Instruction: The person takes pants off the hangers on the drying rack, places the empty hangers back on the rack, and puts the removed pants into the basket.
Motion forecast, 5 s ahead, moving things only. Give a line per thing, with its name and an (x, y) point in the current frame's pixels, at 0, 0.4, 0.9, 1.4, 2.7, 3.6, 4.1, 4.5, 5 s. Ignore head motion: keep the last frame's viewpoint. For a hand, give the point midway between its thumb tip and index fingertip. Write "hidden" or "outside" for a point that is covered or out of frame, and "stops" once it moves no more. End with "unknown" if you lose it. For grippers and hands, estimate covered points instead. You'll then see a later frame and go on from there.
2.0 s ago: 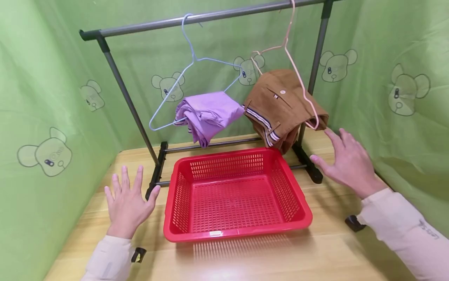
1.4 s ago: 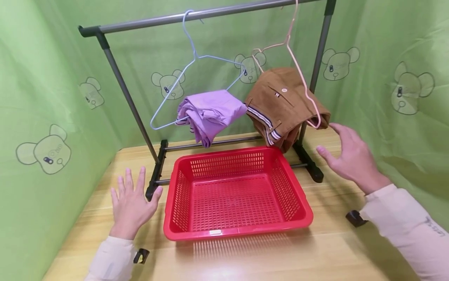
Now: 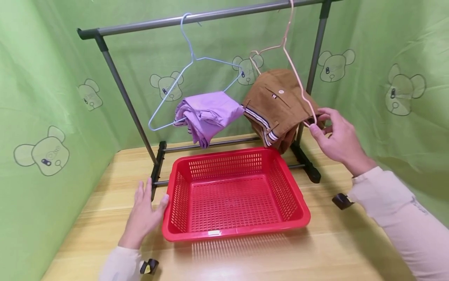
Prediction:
left hand: (171, 185) (172, 187) (177, 190) (177, 190) (181, 190) stops
right hand: (323, 118) (323, 113) (321, 112) (315, 111) (320, 108) (321, 110) (317, 108) (314, 104) (309, 100)

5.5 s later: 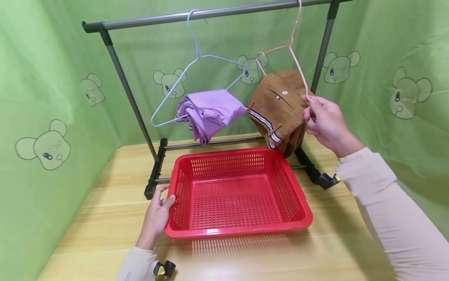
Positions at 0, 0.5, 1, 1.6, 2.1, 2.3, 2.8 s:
right hand: (313, 99) (314, 97) (317, 96) (319, 96) (321, 94) stops

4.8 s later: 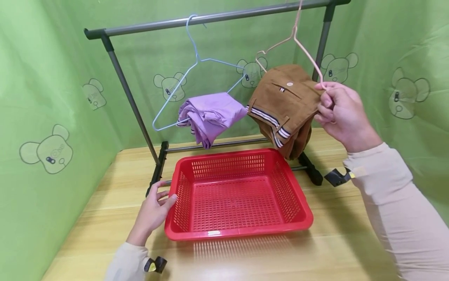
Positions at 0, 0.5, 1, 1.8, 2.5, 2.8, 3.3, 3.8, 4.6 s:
left hand: (183, 187) (181, 173) (194, 161) (227, 151) (250, 148) (260, 146) (273, 143) (285, 143) (286, 140)
right hand: (328, 87) (333, 85) (333, 86) (336, 84) (336, 85) (336, 85) (337, 81) (334, 83) (328, 84)

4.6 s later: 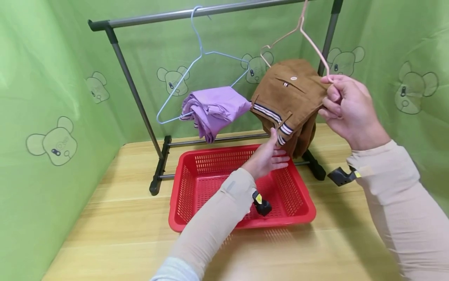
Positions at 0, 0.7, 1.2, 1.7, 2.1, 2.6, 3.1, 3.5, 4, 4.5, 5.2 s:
pink wire hanger: (301, 29) (300, 28) (300, 28) (299, 29) (300, 31) (302, 32) (301, 33) (302, 34) (302, 34) (301, 36) (302, 42)
left hand: (289, 138) (288, 135) (287, 129) (289, 118) (288, 114) (288, 119) (290, 117) (293, 112) (291, 113) (291, 114) (293, 116)
right hand: (335, 80) (336, 78) (337, 77) (338, 78) (339, 81) (340, 83) (342, 83) (343, 84) (341, 85) (340, 86) (342, 90)

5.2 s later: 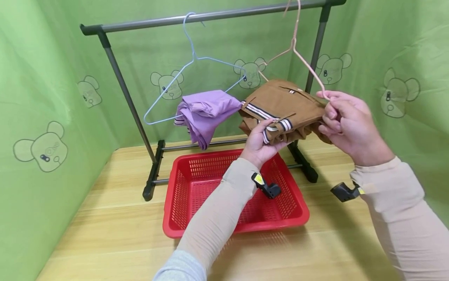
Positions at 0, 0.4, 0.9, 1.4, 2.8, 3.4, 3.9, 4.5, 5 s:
pink wire hanger: (293, 49) (294, 50) (294, 56) (293, 61) (291, 65) (297, 67) (295, 70) (299, 70) (299, 72)
folded brown pants: (283, 110) (282, 111) (283, 114) (282, 117) (284, 121) (285, 121) (284, 120) stops
left hand: (286, 119) (286, 120) (287, 122) (288, 125) (292, 127) (293, 126) (292, 125) stops
right hand: (332, 95) (332, 96) (331, 99) (330, 103) (338, 112) (342, 116) stops

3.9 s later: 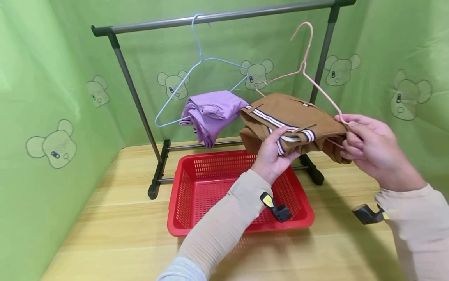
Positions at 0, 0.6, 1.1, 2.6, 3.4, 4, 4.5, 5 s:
pink wire hanger: (303, 72) (307, 71) (307, 74) (312, 82) (313, 86) (313, 87) stops
right hand: (350, 120) (349, 121) (350, 120) (352, 125) (353, 127) (353, 128) (356, 129) (357, 129)

